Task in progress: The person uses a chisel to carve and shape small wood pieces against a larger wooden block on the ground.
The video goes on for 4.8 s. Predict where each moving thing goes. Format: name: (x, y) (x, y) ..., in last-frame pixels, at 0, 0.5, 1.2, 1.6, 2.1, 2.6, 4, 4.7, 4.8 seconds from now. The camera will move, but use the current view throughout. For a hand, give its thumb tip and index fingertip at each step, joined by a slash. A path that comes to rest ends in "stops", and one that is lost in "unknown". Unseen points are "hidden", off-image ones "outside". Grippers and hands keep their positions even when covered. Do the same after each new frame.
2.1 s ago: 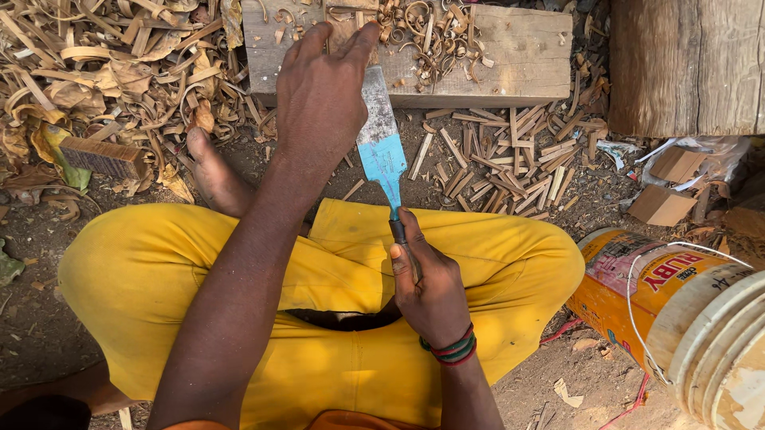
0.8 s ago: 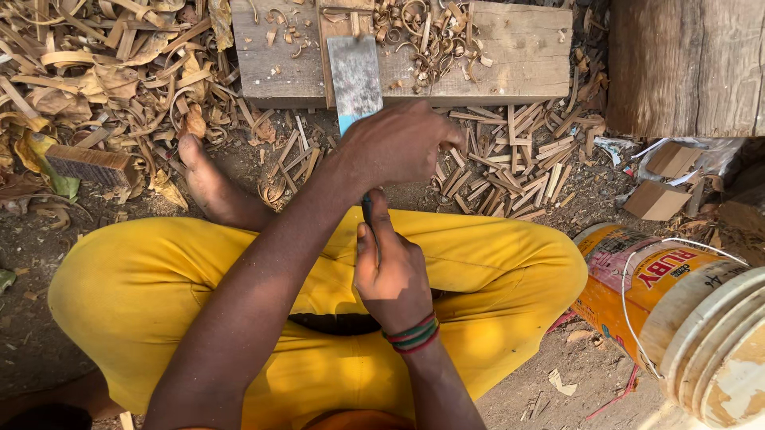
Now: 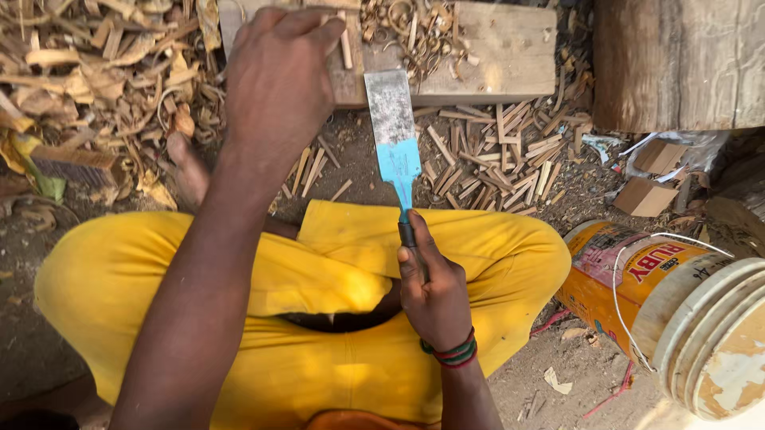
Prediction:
wide chisel with blue-painted blade: (400, 167) (389, 170) (393, 169) (389, 166) (385, 168) (371, 168) stops
small pale wood strip: (345, 42) (344, 33) (351, 40) (348, 36) (351, 28) (348, 26) (350, 29) (349, 29) (347, 36)
left hand: (308, 52)/(335, 23) (329, 73)/(342, 40) (344, 68)/(330, 25) (338, 68)/(344, 40) (327, 68)/(348, 41) (322, 74)/(346, 41) (324, 71)/(349, 39) (324, 72)/(345, 31) (336, 77)/(351, 42)
right hand: (401, 249)/(413, 212) (396, 251)/(403, 215) (397, 248)/(406, 211) (395, 248)/(403, 210) (387, 261)/(399, 217) (376, 259)/(388, 217) (379, 261)/(381, 252) (374, 260)/(384, 211) (371, 263)/(381, 215)

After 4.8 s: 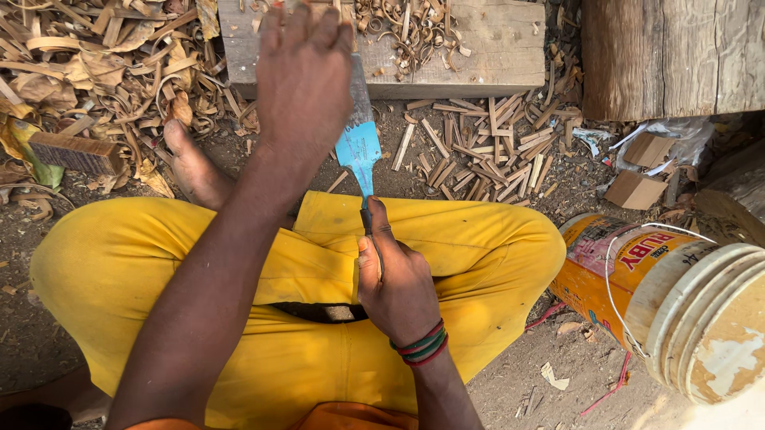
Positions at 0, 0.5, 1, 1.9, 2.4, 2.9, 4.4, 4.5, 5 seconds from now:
wide chisel with blue-painted blade: (360, 150) (355, 140) (344, 86) (358, 133) (355, 99) (415, 125) (389, 153) (385, 151) (379, 148)
left hand: (328, 62)/(343, 25) (368, 118)/(363, 89) (347, 79)/(350, 54) (360, 125)/(357, 119) (357, 84)/(357, 73) (309, 38)/(336, 15) (317, 59)/(357, 20) (323, 68)/(356, 20) (324, 70)/outside
right hand: (363, 249)/(373, 201) (354, 234)/(369, 193) (335, 183)/(350, 134) (360, 224)/(368, 183) (354, 198)/(369, 156) (399, 219)/(419, 175) (392, 243)/(405, 203) (390, 242)/(403, 200) (384, 245)/(396, 199)

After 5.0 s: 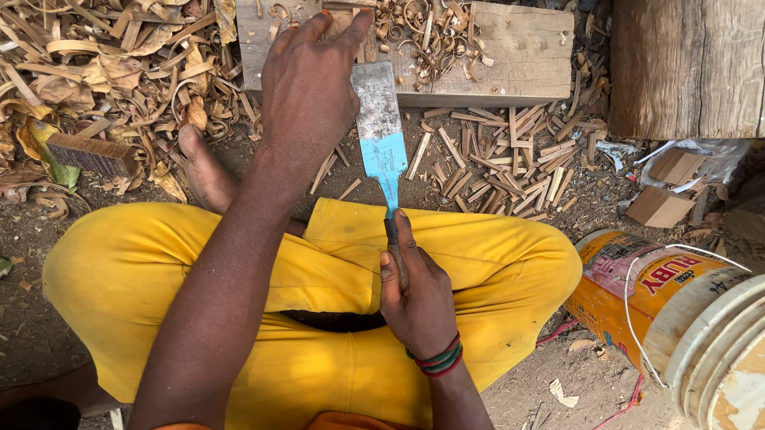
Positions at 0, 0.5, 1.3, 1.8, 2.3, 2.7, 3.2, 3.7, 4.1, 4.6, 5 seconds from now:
wide chisel with blue-painted blade: (385, 161) (379, 165) (423, 174) (395, 171) (382, 160) (381, 156) (370, 152) (365, 116) (407, 159) (368, 132) (366, 110)
small pale wood strip: (357, 29) (356, 20) (356, 30) (355, 44) (354, 38) (354, 33) (354, 26) (354, 26) (354, 26) (354, 26) (359, 30)
left hand: (332, 81)/(360, 10) (332, 85)/(364, 25) (353, 82)/(375, 53) (340, 68)/(363, 16) (332, 72)/(357, 10) (339, 79)/(359, 11) (385, 119)/(382, 80) (363, 88)/(379, 33) (321, 52)/(343, 27) (374, 109)/(373, 91) (368, 98)/(373, 88)
right hand: (386, 259)/(401, 213) (380, 260)/(395, 217) (411, 262)/(429, 224) (398, 262)/(412, 223) (389, 260)/(401, 217) (385, 257)/(395, 212) (372, 250)/(387, 201) (355, 211)/(374, 163) (402, 253)/(420, 213) (370, 232)/(382, 182) (355, 208)/(372, 158)

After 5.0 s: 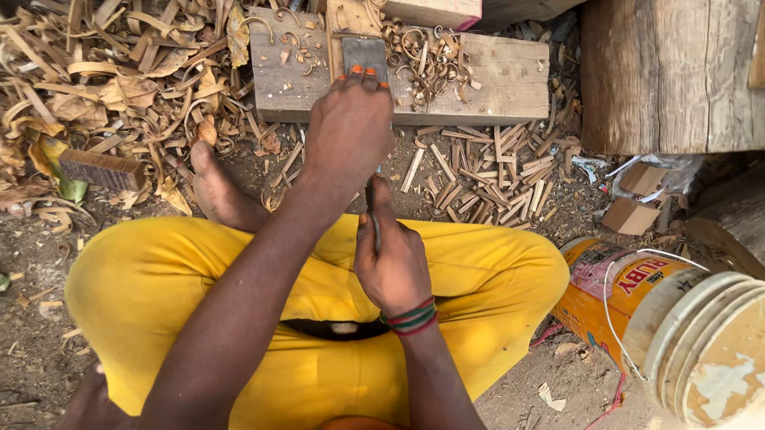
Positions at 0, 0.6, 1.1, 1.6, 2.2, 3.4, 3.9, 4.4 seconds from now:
wide chisel with blue-painted blade: (372, 131) (425, 174) (414, 177) (394, 182) (390, 177) (434, 169) (384, 162) (377, 129)
left hand: (373, 121)/(376, 112) (354, 110)/(377, 91) (352, 92)/(384, 64) (340, 114)/(373, 59) (362, 114)/(382, 69) (338, 91)/(357, 64) (362, 130)/(370, 123) (366, 111)/(378, 79)
right hand: (365, 221)/(379, 174) (413, 257)/(430, 218) (409, 260)/(425, 224) (398, 268)/(409, 230) (390, 264)/(403, 218) (426, 249)/(441, 213) (385, 250)/(396, 206) (376, 214)/(389, 174)

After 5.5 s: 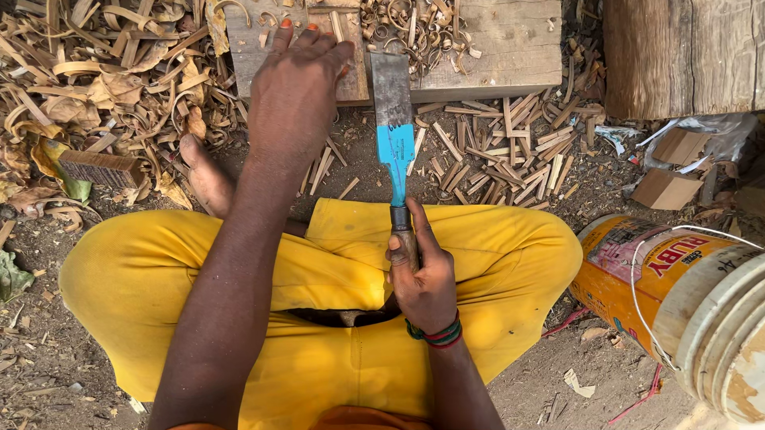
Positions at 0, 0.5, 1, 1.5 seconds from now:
wide chisel with blue-painted blade: (396, 152) (385, 154) (387, 157) (383, 163)

